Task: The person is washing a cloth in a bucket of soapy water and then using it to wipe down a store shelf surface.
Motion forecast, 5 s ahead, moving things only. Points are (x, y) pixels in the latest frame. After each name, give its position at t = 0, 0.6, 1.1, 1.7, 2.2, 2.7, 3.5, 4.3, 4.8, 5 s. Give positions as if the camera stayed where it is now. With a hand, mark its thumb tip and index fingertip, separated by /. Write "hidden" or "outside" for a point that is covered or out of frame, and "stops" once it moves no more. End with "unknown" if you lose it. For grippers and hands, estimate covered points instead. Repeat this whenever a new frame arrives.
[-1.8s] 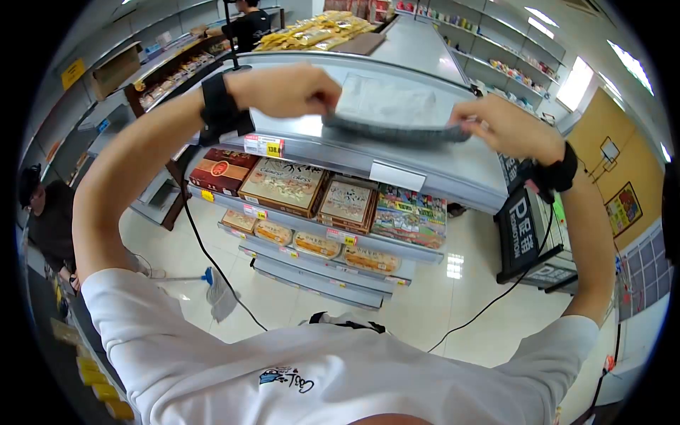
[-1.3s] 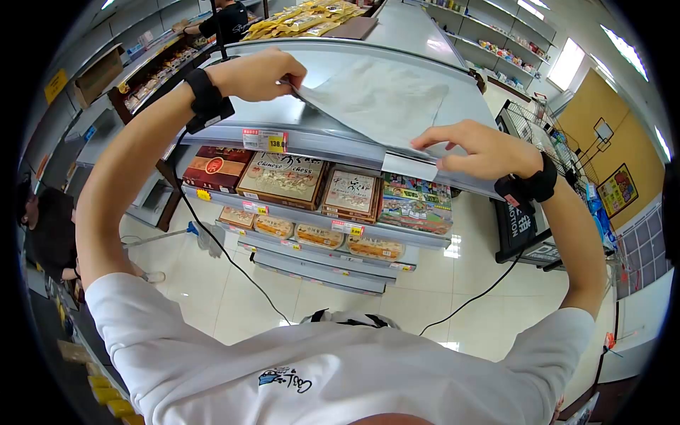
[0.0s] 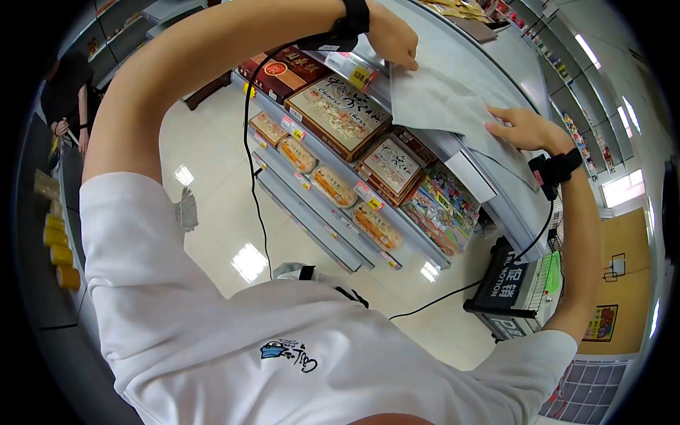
light gray cloth: (452, 106) (504, 149) (516, 168) (514, 165) (517, 163) (516, 162) (523, 130) (516, 114) (520, 134) (522, 149)
left hand: (419, 69)/(408, 60) (479, 127)/(470, 110) (480, 145)/(490, 111) (480, 149)/(499, 126) (483, 151)/(498, 127) (481, 153)/(499, 126) (494, 116)/(510, 101) (491, 100)/(507, 88) (490, 113)/(508, 100) (489, 127)/(509, 112)
right hand: (491, 126)/(494, 109) (524, 186)/(529, 158) (539, 229)/(543, 186) (538, 217)/(535, 178) (539, 216)/(536, 179) (532, 229)/(535, 177) (538, 175)/(535, 137) (531, 151)/(530, 121) (535, 179)/(535, 142) (536, 199)/(537, 157)

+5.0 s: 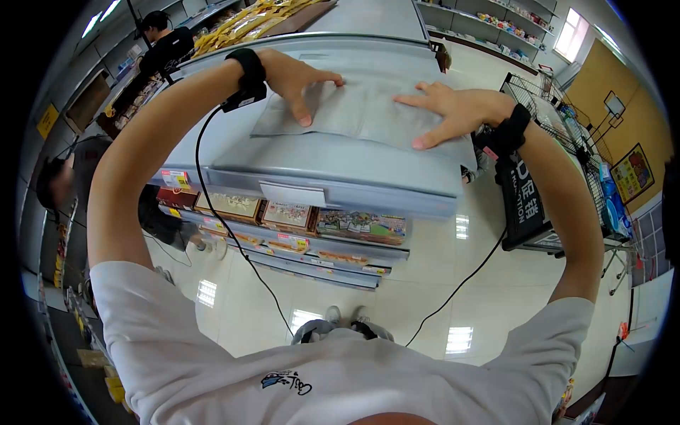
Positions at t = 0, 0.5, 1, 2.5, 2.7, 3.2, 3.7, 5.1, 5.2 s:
light gray cloth: (368, 108) (361, 131) (353, 82) (322, 131) (303, 141) (257, 134) (258, 100) (264, 67) (265, 66)
left hand: (303, 128)/(340, 81) (289, 162)/(329, 102) (304, 99)/(336, 62) (262, 156)/(307, 99) (245, 172)/(291, 109) (212, 166)/(256, 108) (214, 125)/(255, 82) (238, 83)/(265, 54) (239, 83)/(267, 53)
right hand: (420, 147)/(401, 96) (420, 181)/(397, 121) (392, 105)/(377, 68) (371, 177)/(359, 113) (351, 192)/(342, 123) (286, 175)/(295, 110) (274, 126)/(287, 79) (269, 75)/(283, 48) (272, 75)/(288, 48)

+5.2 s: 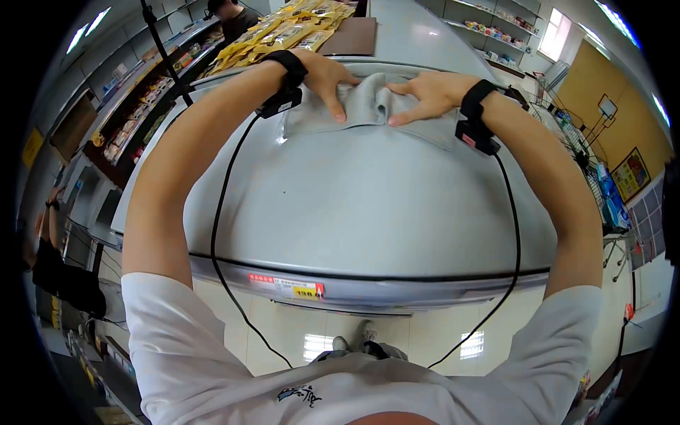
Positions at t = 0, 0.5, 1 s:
light gray cloth: (369, 103) (355, 136) (310, 196)
left hand: (337, 123)/(358, 81) (296, 160)/(335, 100) (242, 227)/(289, 144)
right hand: (395, 122)/(394, 81) (397, 176)/(389, 113) (371, 264)/(357, 170)

